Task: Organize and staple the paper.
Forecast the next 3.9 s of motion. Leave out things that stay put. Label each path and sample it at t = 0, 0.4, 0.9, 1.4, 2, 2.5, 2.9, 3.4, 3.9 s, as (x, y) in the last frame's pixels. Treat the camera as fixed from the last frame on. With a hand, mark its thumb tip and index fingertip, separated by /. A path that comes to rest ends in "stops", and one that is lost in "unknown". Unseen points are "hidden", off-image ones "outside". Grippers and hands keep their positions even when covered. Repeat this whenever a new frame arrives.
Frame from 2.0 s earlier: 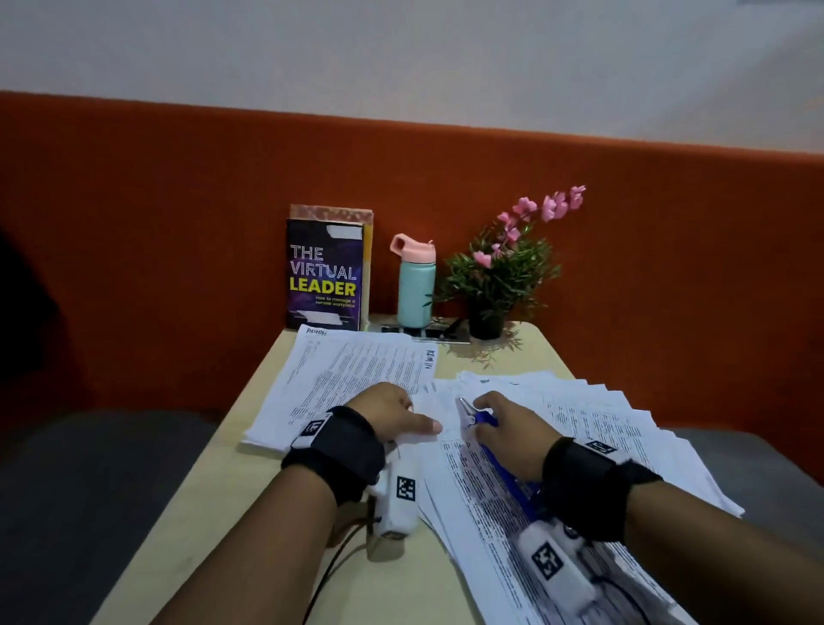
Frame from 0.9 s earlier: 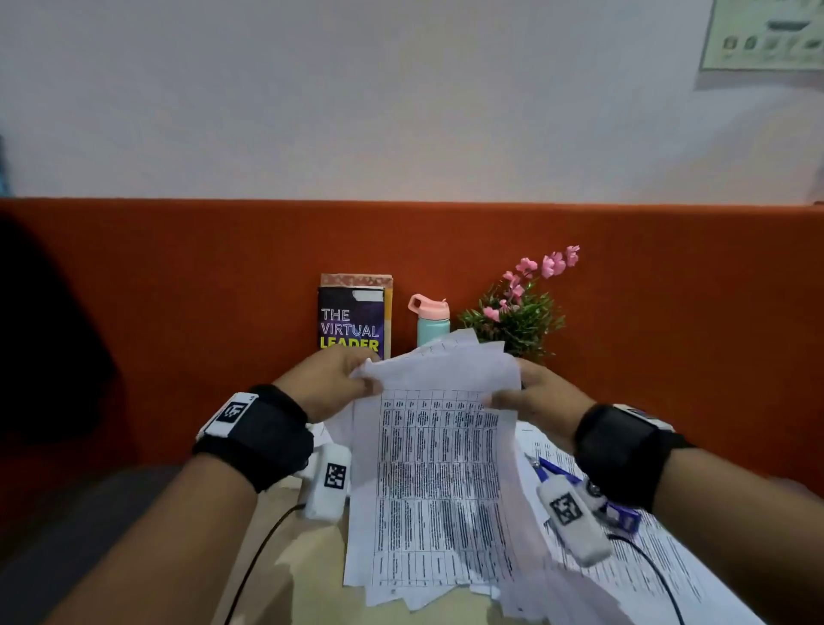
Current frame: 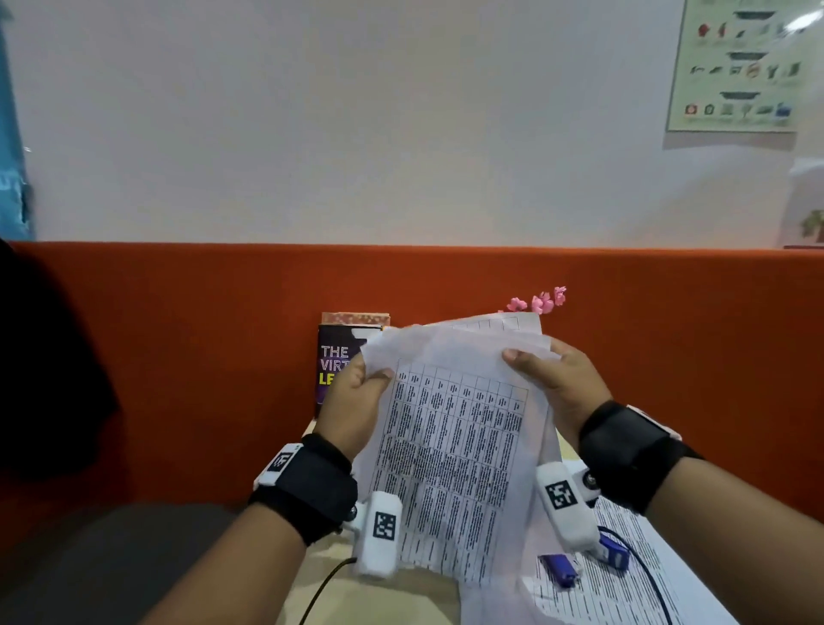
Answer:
set of printed sheets: (453, 457) (445, 447) (432, 448) (434, 446) (441, 462) (443, 460) (444, 464) (435, 467) (437, 469)
left hand: (388, 367)/(400, 349) (384, 373)/(361, 357) (364, 360)/(356, 351) (366, 374)/(367, 375) (393, 384)/(391, 398) (403, 381)/(400, 399) (407, 385)/(399, 402) (398, 356)/(400, 370) (403, 358)/(405, 375)
right hand: (507, 355)/(506, 338) (490, 392)/(489, 366) (472, 395)/(466, 372) (486, 357)/(508, 327) (395, 367)/(399, 356) (402, 354)/(406, 354) (403, 347)/(406, 346) (400, 349)/(401, 349) (403, 348)/(402, 335)

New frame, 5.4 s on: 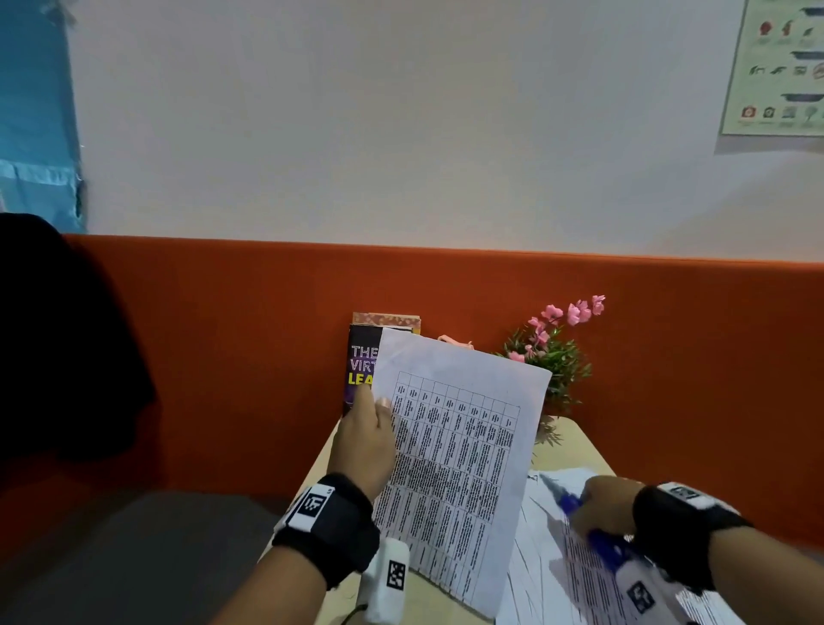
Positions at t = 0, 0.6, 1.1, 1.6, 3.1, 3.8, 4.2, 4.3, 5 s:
blue plier stapler: (595, 531) (535, 291) (501, 313) (573, 430) (608, 484) (521, 464) (512, 474) (520, 468) (551, 538)
set of printed sheets: (451, 464) (483, 478) (497, 509) (424, 459) (381, 484) stops
set of printed sheets: (599, 567) (599, 567) (599, 567) (599, 567) (653, 534) (620, 551) (586, 570) (589, 575) (537, 544)
left hand: (385, 395)/(381, 413) (442, 406)/(438, 413) (468, 431)/(455, 424) (355, 397)/(356, 397) (533, 509)/(520, 503) (501, 524)/(485, 514) (505, 485)/(473, 448) (498, 492)/(476, 462) (500, 489)/(495, 497)
right hand: (581, 537)/(591, 534) (541, 255)/(535, 269) (499, 267)/(501, 307) (543, 377)/(550, 405) (589, 463)/(598, 472) (533, 477)/(526, 466) (511, 484)/(515, 472) (516, 484)/(520, 464) (531, 529)/(509, 509)

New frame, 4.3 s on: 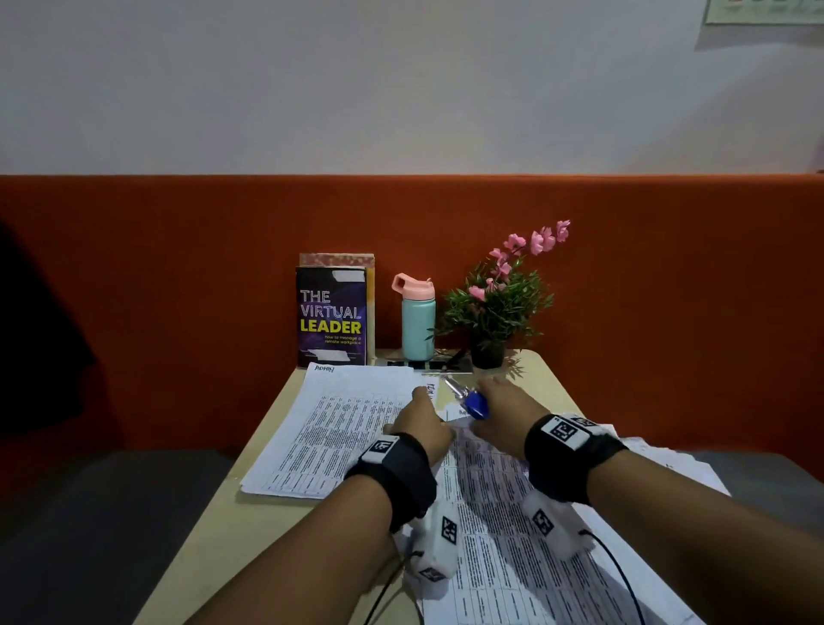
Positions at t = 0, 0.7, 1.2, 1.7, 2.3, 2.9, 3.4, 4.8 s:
blue plier stapler: (475, 405) (502, 468) (483, 473) (484, 475) (486, 477) (484, 465) (520, 489) (527, 510)
set of printed sheets: (515, 528) (495, 527) (484, 522) (480, 522) (484, 524) (483, 522) (492, 525) (517, 541)
left hand: (453, 430)/(432, 401) (455, 427)/(449, 435) (443, 430)/(437, 436) (452, 435)/(449, 440) (449, 430)/(441, 434) (445, 433)/(441, 432) (452, 458)/(455, 440) (451, 449)/(450, 438)
right hand: (471, 421)/(475, 401) (483, 464)/(462, 445) (473, 464)/(453, 454) (461, 462)/(441, 450) (479, 470)/(453, 450) (472, 454)/(452, 435) (490, 452)/(473, 431) (492, 461)/(477, 446)

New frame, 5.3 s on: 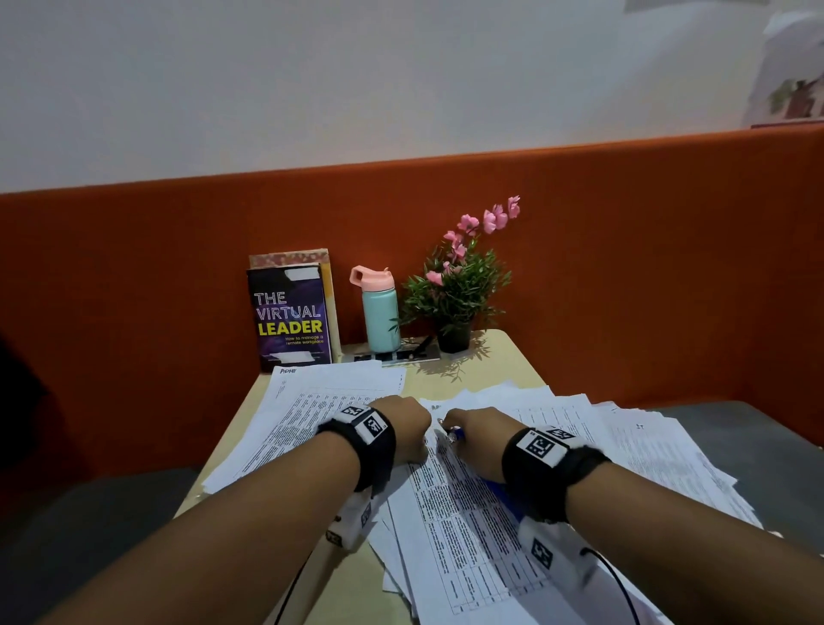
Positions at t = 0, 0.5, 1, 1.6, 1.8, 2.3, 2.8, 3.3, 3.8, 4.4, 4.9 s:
blue plier stapler: (492, 482) (493, 486) (492, 488) (451, 449) (451, 451) (448, 453) (449, 452) (449, 450) (451, 452) (494, 484) (501, 489)
left hand: (417, 450)/(406, 438) (415, 443)/(416, 433) (416, 444)/(402, 444) (416, 435)/(403, 433) (415, 434)/(404, 431) (402, 434)/(407, 442) (412, 438)/(403, 439) (412, 429)/(406, 420) (423, 432)/(422, 437) (409, 423)/(413, 430) (434, 442)/(401, 436)
right hand: (463, 436)/(445, 422) (465, 441)/(444, 427) (461, 444)/(444, 428) (463, 451)/(440, 446) (464, 453)/(440, 441) (464, 456)/(441, 444) (463, 455)/(440, 447) (461, 454)/(437, 446) (461, 451)/(438, 447) (455, 448)/(434, 438) (463, 452)/(440, 441)

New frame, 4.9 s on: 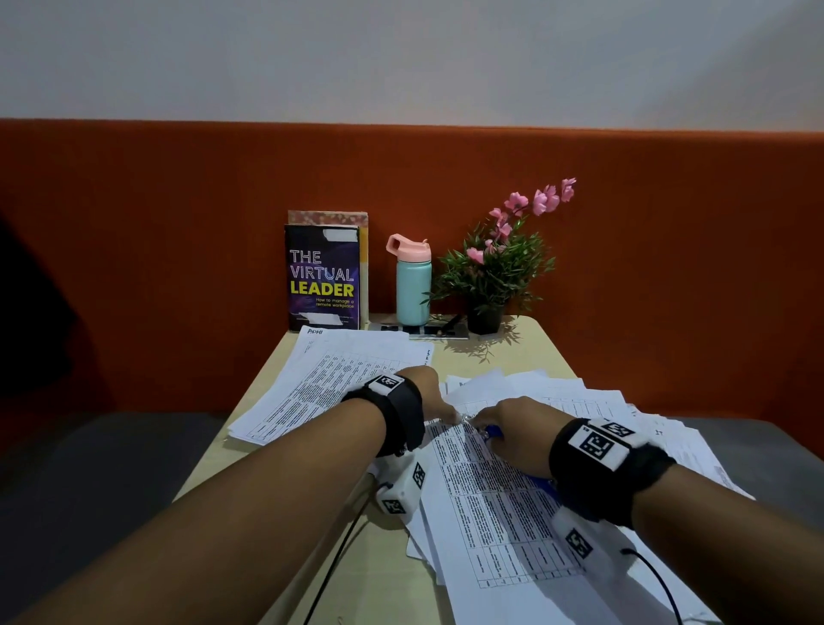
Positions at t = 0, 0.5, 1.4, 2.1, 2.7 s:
blue plier stapler: (528, 474) (513, 461) (478, 429) hidden hidden
left hand: (460, 420)/(428, 409) (456, 403)/(440, 408) (449, 403)/(445, 411) (443, 402)/(447, 413) (446, 397)/(450, 404)
right hand: (492, 433)/(468, 419) (493, 434)/(463, 417) (478, 424)/(444, 404) (471, 418)/(437, 404) (465, 421)/(434, 405)

